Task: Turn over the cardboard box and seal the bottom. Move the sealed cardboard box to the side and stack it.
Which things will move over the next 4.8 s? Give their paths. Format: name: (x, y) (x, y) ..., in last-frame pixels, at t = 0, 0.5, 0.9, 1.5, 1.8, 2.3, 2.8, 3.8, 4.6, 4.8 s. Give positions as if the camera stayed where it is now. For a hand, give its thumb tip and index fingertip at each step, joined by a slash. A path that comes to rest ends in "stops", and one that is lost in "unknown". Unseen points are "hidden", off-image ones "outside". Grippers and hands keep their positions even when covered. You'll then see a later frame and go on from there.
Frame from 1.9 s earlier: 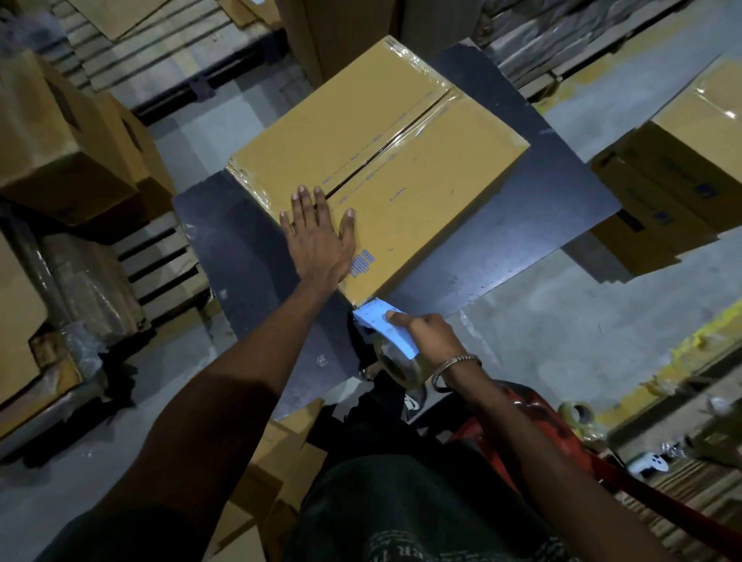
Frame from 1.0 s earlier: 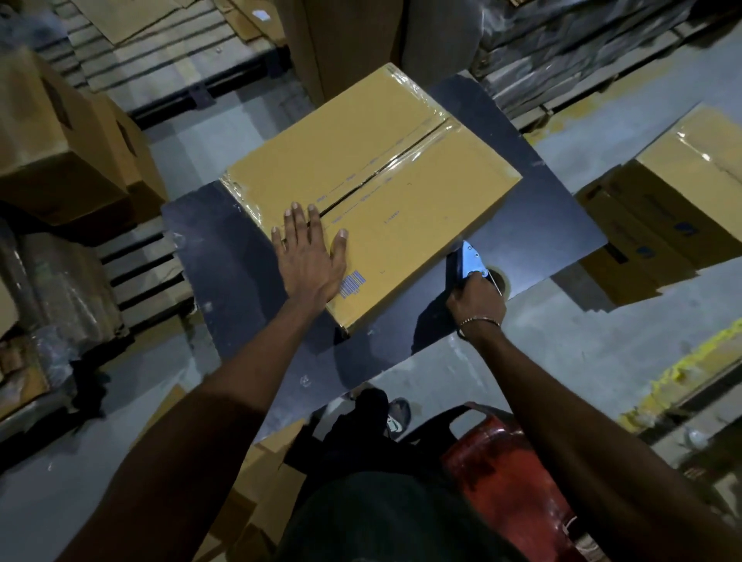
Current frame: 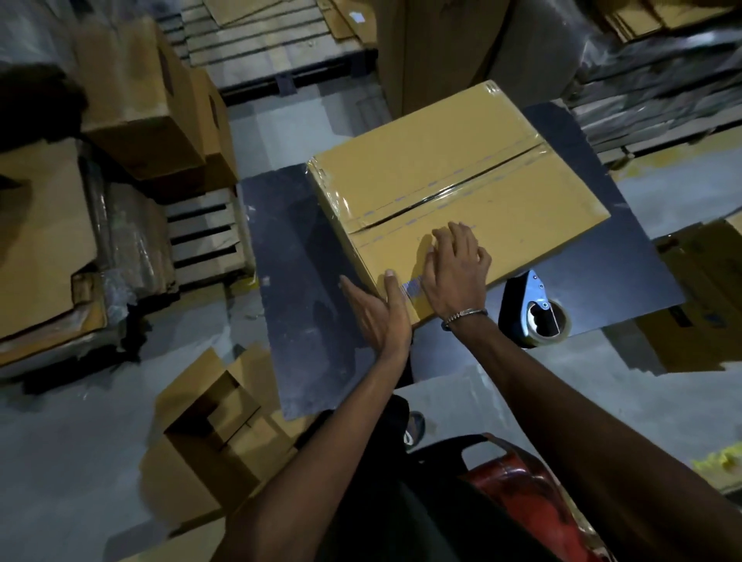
taped cardboard box: (452, 197) (452, 197) (452, 197) (452, 197) (452, 197) (452, 197) (451, 201) (497, 140) outside outside
left hand: (388, 271)/(343, 277) (370, 227)/(322, 248) (345, 206)/(348, 240) (325, 176)/(299, 199) (337, 152)/(315, 155) (305, 159)/(320, 190) (357, 211)/(333, 232) (396, 148)/(369, 183) outside outside
right hand: (435, 255)/(439, 237) (424, 257)/(433, 233) (419, 248)/(430, 231) (377, 227)/(384, 198) (378, 227)/(385, 197) (380, 222)/(384, 197) (516, 152)/(546, 146) (612, 95)/(629, 117) outside outside

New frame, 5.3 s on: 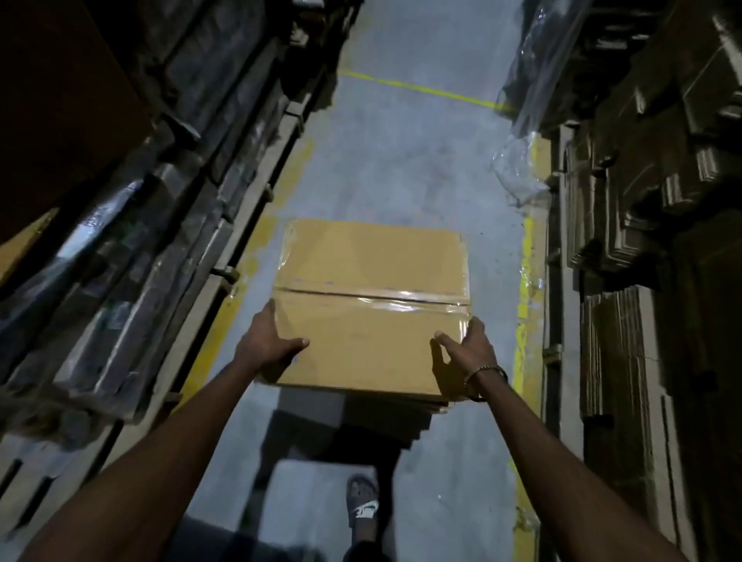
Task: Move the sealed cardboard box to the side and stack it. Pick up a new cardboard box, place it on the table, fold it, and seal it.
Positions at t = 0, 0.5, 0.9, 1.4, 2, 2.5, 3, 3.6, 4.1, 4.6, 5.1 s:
left hand: (311, 334)/(272, 298) (260, 394)/(233, 364) outside unknown
right hand: (435, 334)/(470, 321) (362, 377)/(373, 362) outside outside unknown

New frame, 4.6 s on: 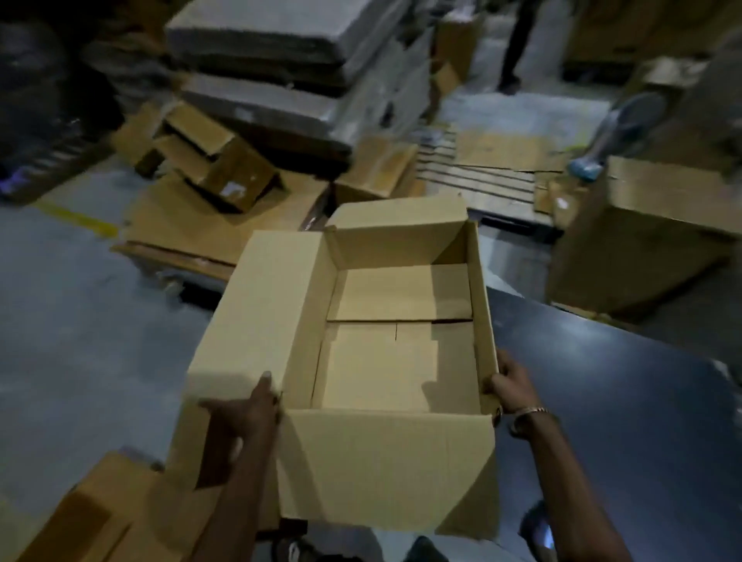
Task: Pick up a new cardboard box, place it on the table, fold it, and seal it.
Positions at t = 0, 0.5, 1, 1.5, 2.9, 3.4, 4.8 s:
cardboard box with worn flaps: (383, 348) (456, 377) (464, 374) (459, 372) (445, 372) (455, 343) (446, 361)
left hand: (262, 369)/(222, 398) (362, 382)/(323, 374) (424, 420)/(410, 388) (410, 410)/(400, 389) (344, 401)/(343, 421) (414, 385)/(405, 365) (330, 349)/(292, 361)
right hand: (491, 392)/(477, 362) (625, 421)/(597, 419) (610, 407)/(584, 422) (631, 413)/(600, 435) (514, 397)/(512, 420) (546, 364)/(552, 377) (526, 355)/(537, 302)

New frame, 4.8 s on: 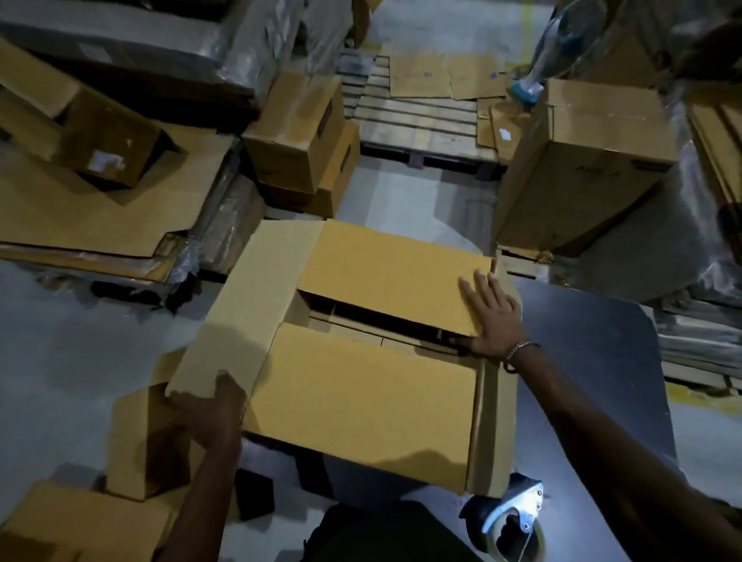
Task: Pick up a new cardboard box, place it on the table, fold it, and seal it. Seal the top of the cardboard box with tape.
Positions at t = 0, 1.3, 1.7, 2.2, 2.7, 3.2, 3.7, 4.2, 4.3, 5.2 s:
blue tape dispenser: (514, 519) (514, 519) (514, 519) (514, 519) (514, 519) (520, 509) (555, 488) (455, 370) (458, 368) (433, 347)
cardboard box with worn flaps: (377, 348) (388, 332) (393, 337) (380, 332) (388, 332) (389, 334) (378, 336) (399, 350) (398, 352) (407, 356)
left hand: (226, 374)/(182, 394) (378, 449)/(359, 385) (381, 448)/(358, 385) (364, 445)/(356, 389) (392, 455)/(382, 400) (352, 376)/(332, 333) (354, 394)/(330, 359) (423, 460)/(391, 406) (419, 445)/(383, 397) (394, 326)/(402, 327)
right hand: (453, 341)/(463, 279) (527, 381)/(513, 393) (606, 361)/(564, 377) (394, 404)/(416, 373) (490, 458)/(496, 455) (484, 501)/(503, 529) (563, 477)/(559, 496) (454, 395)/(463, 374) (450, 394)/(464, 377) (437, 350)/(444, 361)

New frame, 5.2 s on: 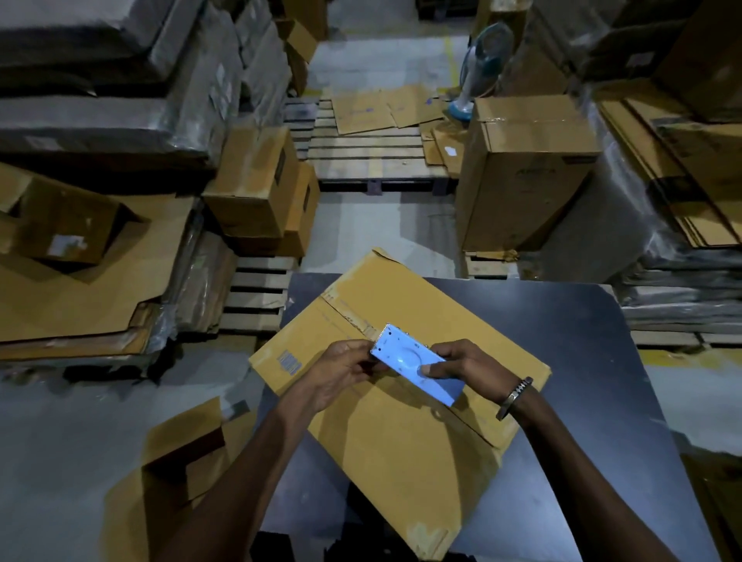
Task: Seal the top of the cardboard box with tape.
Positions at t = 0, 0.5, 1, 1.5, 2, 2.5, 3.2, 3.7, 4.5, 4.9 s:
blue tape dispenser: (415, 365) (362, 337) (344, 319) (341, 317) (339, 317) (384, 358) (434, 404) (451, 410) (533, 476) (556, 474)
left hand: (378, 352)/(386, 351) (321, 293)/(319, 298) (319, 286)/(312, 292) (321, 300)/(316, 309) (324, 289)/(320, 299) (326, 293)/(317, 284) (349, 305)/(328, 284) (376, 326)/(340, 302) (429, 383)/(393, 347) (419, 378)/(390, 347)
right hand: (420, 367)/(430, 375) (365, 334)/(395, 351) (350, 312)/(365, 326) (349, 314)/(371, 332) (341, 306)/(365, 331) (388, 350)/(412, 368) (436, 393)/(469, 417) (450, 397)/(483, 426) (525, 456)/(574, 490) (537, 450)/(586, 479)

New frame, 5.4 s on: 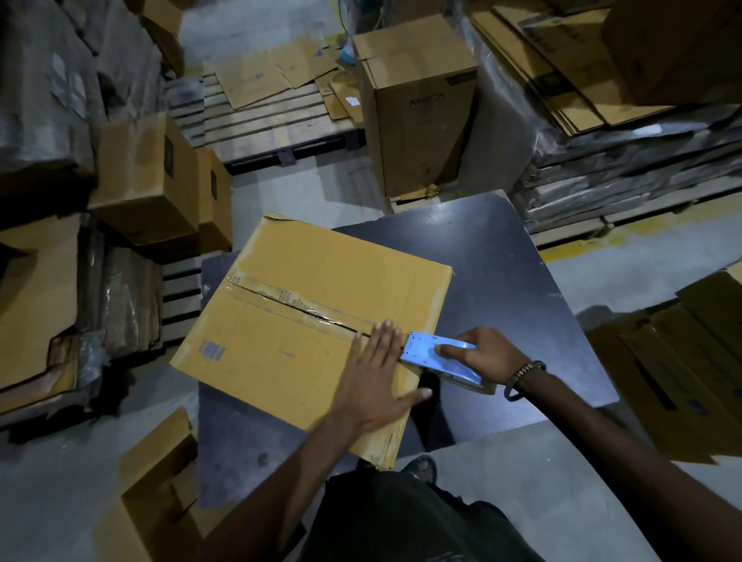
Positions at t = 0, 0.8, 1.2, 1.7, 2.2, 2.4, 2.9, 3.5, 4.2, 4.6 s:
blue tape dispenser: (444, 359) (459, 373) (430, 370) (442, 383) (510, 342) (515, 340) (509, 346) stops
cardboard box with worn flaps: (321, 324) (321, 324) (321, 324) (321, 324) (321, 324) (321, 324) (304, 307) (297, 306) (303, 307) (309, 314)
left hand: (426, 386)/(395, 328) (422, 386)/(419, 332) (399, 361)/(398, 317) (404, 362)/(400, 316) (399, 359)/(382, 311) (400, 368)/(383, 317) (372, 383)/(364, 333) (311, 324)/(301, 291) (250, 266)/(225, 252) (223, 248)/(223, 273)
right hand: (437, 347)/(469, 363) (455, 360)/(485, 382) (428, 359)/(456, 377) (439, 372)/(464, 393) (498, 351)/(513, 353) (485, 346)/(499, 343) (394, 326)/(400, 333) (380, 320)/(418, 324) (350, 317)/(394, 313) (349, 314)/(398, 312)

